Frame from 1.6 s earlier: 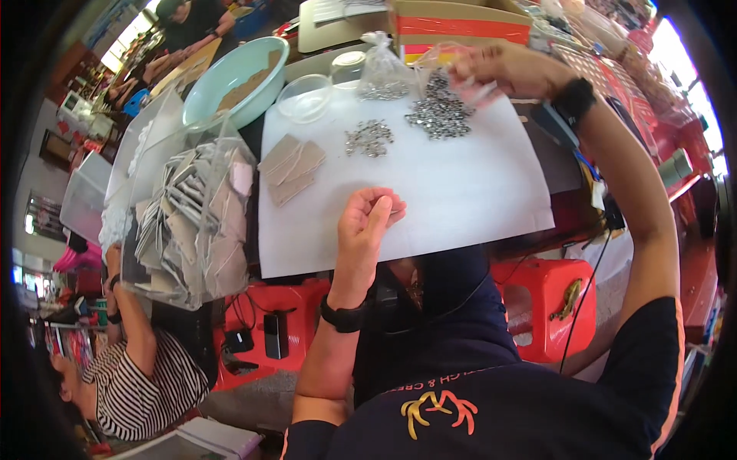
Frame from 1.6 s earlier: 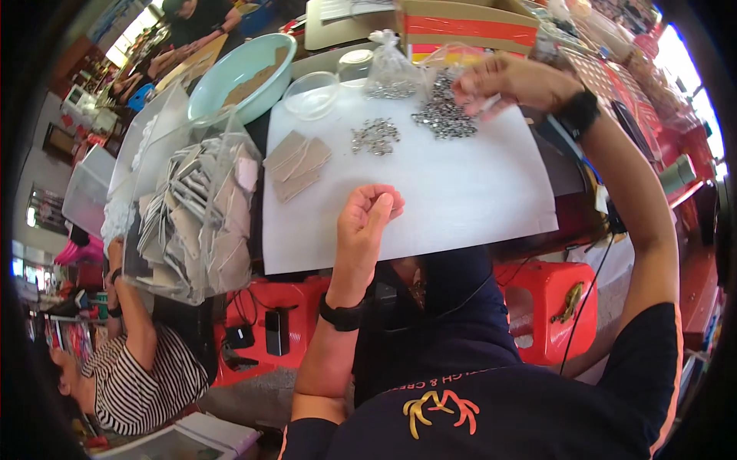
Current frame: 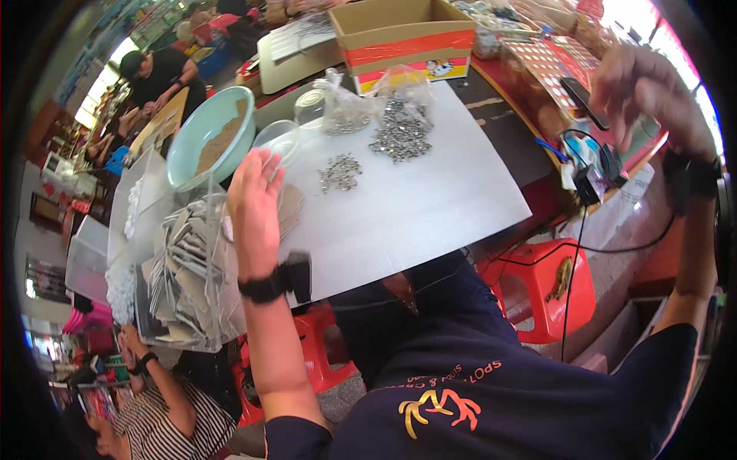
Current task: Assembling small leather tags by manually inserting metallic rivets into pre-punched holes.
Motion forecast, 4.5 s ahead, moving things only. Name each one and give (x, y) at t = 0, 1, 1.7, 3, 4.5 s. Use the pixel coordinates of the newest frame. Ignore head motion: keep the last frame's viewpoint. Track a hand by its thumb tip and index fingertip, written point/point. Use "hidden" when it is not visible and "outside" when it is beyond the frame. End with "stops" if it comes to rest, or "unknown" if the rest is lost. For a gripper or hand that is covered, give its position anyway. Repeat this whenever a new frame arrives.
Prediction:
light blue plastic basin: (211, 138) (190, 111) (388, 133) (457, 168) (458, 170)
large stack of brown leather tags: (219, 144) (196, 120) (385, 148) (465, 212) (448, 205)
left hand: (254, 161)/(263, 151) (212, 141)/(208, 141) (329, 214)/(330, 192) (394, 225)/(397, 203) (406, 234)/(403, 209)
right hand: (644, 89)/(606, 82) (486, 251)/(471, 259) (455, 128)/(440, 108) (458, 215)/(441, 171) (448, 199)/(419, 191)

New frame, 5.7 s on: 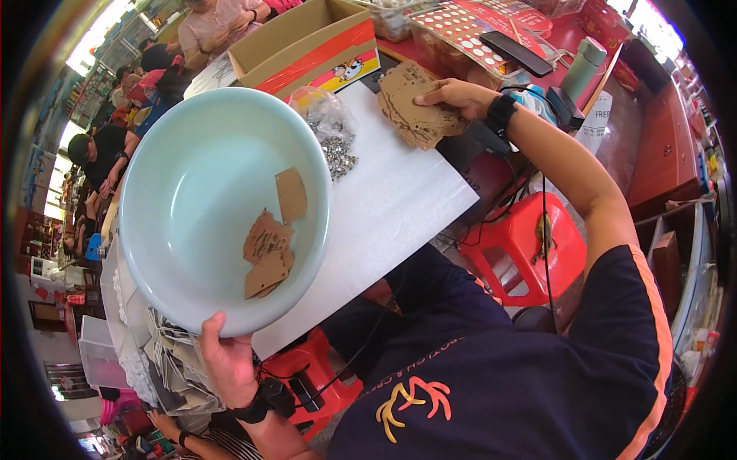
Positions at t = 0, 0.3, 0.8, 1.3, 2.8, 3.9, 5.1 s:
light blue plastic basin: (225, 212) (239, 209) (258, 198) (304, 189) (196, 154) (154, 213) (162, 207)
small bunch of brown leather tags: (271, 244) (283, 243) (300, 240) (341, 235) (376, 63) (410, 97) hidden
left hand: (216, 315)/(214, 296) (223, 313)/(223, 293) (242, 301)/(235, 275) (294, 278)/(279, 246) (191, 226)/(199, 202) (156, 205)/(167, 199) (268, 310)/(269, 288)
right hand: (416, 100)/(411, 98) (412, 108)/(415, 105) (401, 68)/(394, 61) (357, 236)/(355, 182) (386, 74)/(365, 77) (429, 94)/(418, 97) (409, 109)/(403, 89)

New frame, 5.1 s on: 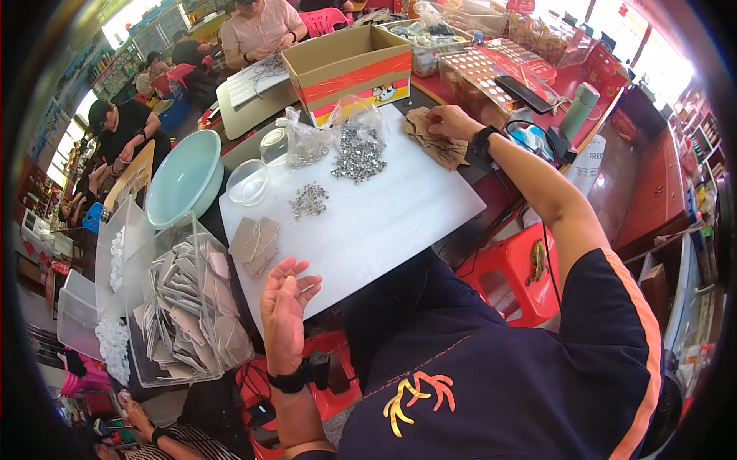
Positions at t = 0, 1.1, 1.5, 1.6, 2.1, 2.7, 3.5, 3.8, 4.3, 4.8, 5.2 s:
single printed brown leather tag: (424, 122) (413, 174) (386, 212) (372, 217) (322, 252) (286, 275) (288, 277) (289, 279) (298, 275) (310, 235) (335, 221)
grey punched backing piece: hidden hidden hidden hidden hidden (254, 249) (254, 249) (261, 247) (277, 228) (331, 191) (349, 196)
left hand: (289, 279)/(293, 260) (369, 235)/(366, 210) (368, 222)/(366, 212) (354, 222)/(354, 217) (315, 259)/(315, 246) (275, 277)/(276, 266) (279, 279)/(278, 264) (279, 280)/(280, 266) (284, 275)/(286, 261) (305, 235)/(299, 218) (331, 224)/(320, 204)
right hand: (430, 133)/(426, 116) (417, 159)/(408, 168) (399, 191)/(397, 219) (394, 187)/(389, 221) (339, 246)/(343, 258) (259, 236)/(261, 234) (276, 252)/(261, 240) (279, 250)/(256, 233) (275, 218)/(274, 217) (345, 181)/(334, 176) (364, 191)/(351, 184)

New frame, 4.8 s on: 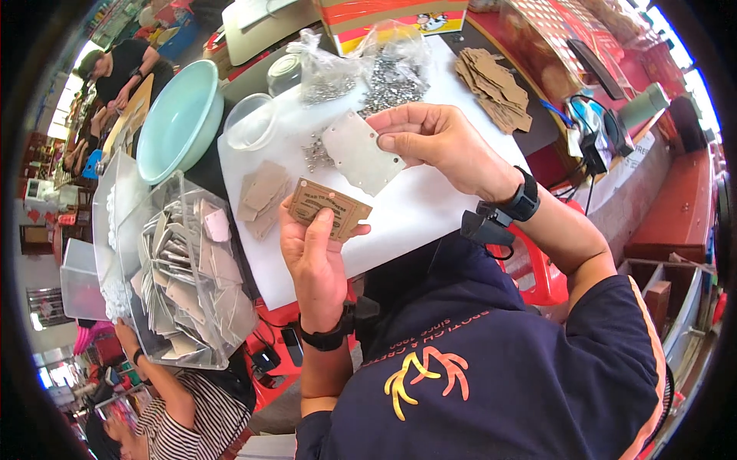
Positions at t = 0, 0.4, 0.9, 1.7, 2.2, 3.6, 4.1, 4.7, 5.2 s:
single printed brown leather tag: (329, 210) (363, 191) (370, 184) (391, 192) (390, 165) (389, 174) (395, 168) (352, 215) (331, 225)
grey punched backing piece: (362, 153) (387, 162) (377, 179) (387, 192) (380, 170) (378, 177) (386, 169) (347, 217) (326, 228)
left hand: (323, 211)/(316, 185) (358, 195)/(344, 165) (368, 186)/(347, 158) (386, 186)/(388, 174) (382, 182)/(380, 160) (363, 178)/(373, 160) (372, 172)/(382, 156) (333, 217)/(346, 204) (311, 230)/(319, 220)
right hand: (383, 141)/(367, 130) (408, 158)/(389, 142) (398, 179)/(376, 164) (398, 158)/(390, 157) (412, 135)/(400, 145) (418, 144)/(392, 163) (432, 142)/(393, 163) (365, 187)/(358, 210) (361, 138)/(365, 142)

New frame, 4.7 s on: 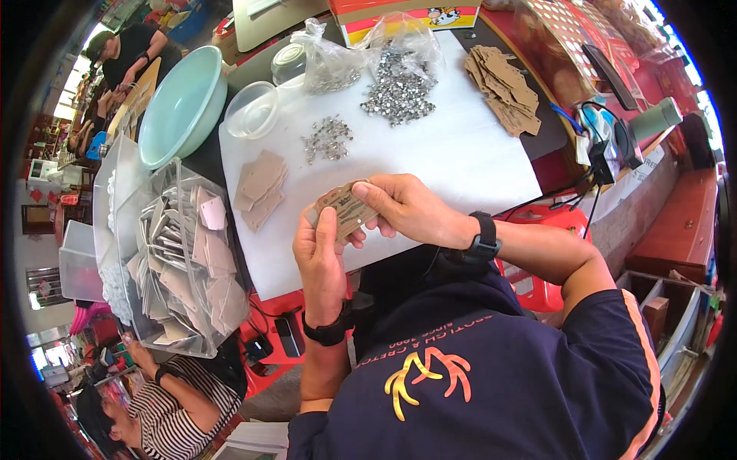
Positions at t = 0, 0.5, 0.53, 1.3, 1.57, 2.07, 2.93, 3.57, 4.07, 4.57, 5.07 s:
single printed brown leather tag: (347, 209) (325, 218) (325, 218) (331, 219) (343, 213) (343, 215) (361, 201) (364, 204) (386, 208) (409, 212) (411, 213)
grey punched backing piece: (341, 212) (320, 221) (320, 221) (326, 222) (337, 214) (337, 217) (355, 203) (358, 206) (380, 208) (402, 210) (403, 211)
small silver rivet: hidden hidden hidden hidden (350, 128) (363, 147) (368, 159) (368, 158) (363, 179) (386, 187) (386, 186)
left hand: (326, 210)/(341, 198) (305, 222)/(313, 212) (305, 223)/(313, 213) (309, 222)/(318, 212) (323, 216)/(332, 206) (323, 217)/(333, 207) (343, 199)/(354, 193) (349, 200)/(359, 194) (369, 202)/(377, 200) (394, 205)/(394, 209) (395, 204)/(393, 210)
right hand: (360, 181)/(353, 205) (362, 130)/(365, 134) (361, 132)/(365, 135) (389, 139)/(392, 134) (356, 129)/(360, 125) (372, 147)/(374, 143) (374, 157)/(382, 153) (375, 157)/(381, 151) (367, 174)/(370, 172) (390, 190)/(396, 188) (395, 188)/(399, 189)

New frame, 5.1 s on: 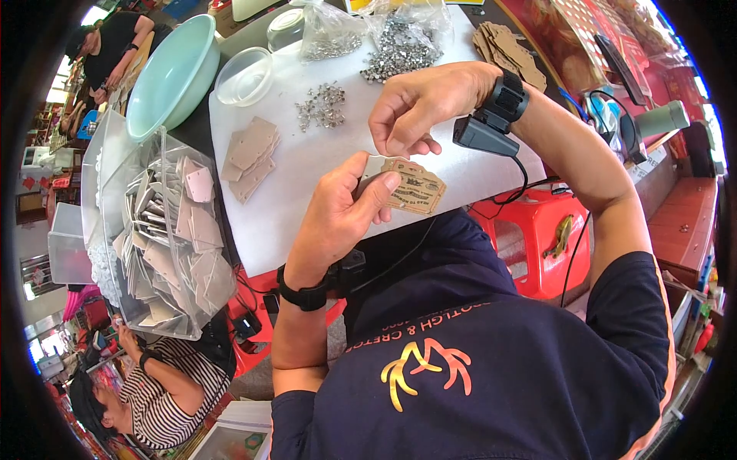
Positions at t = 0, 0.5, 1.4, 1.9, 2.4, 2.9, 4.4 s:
single printed brown leather tag: (412, 186) (399, 178) (381, 171) (369, 180) (363, 183) (369, 175) (377, 155)
grey punched backing piece: (404, 184) (391, 175) (374, 168) (362, 179) (355, 182) (362, 174) (369, 154)
small silver rivet: (386, 156) (386, 151) (378, 108) (378, 108) (374, 106) (376, 112) (363, 136)
left hand: (396, 176)/(392, 183) (382, 164)/(378, 165) (354, 156)/(357, 143) (343, 171)/(345, 161) (337, 173)/(340, 164) (344, 163)/(346, 156) (360, 147)/(358, 142)
right hand: (396, 158)/(400, 160) (399, 159)/(391, 156) (393, 157)/(390, 164) (382, 146)/(385, 154) (386, 106)/(388, 102) (386, 110)/(389, 107) (376, 140)/(376, 127)

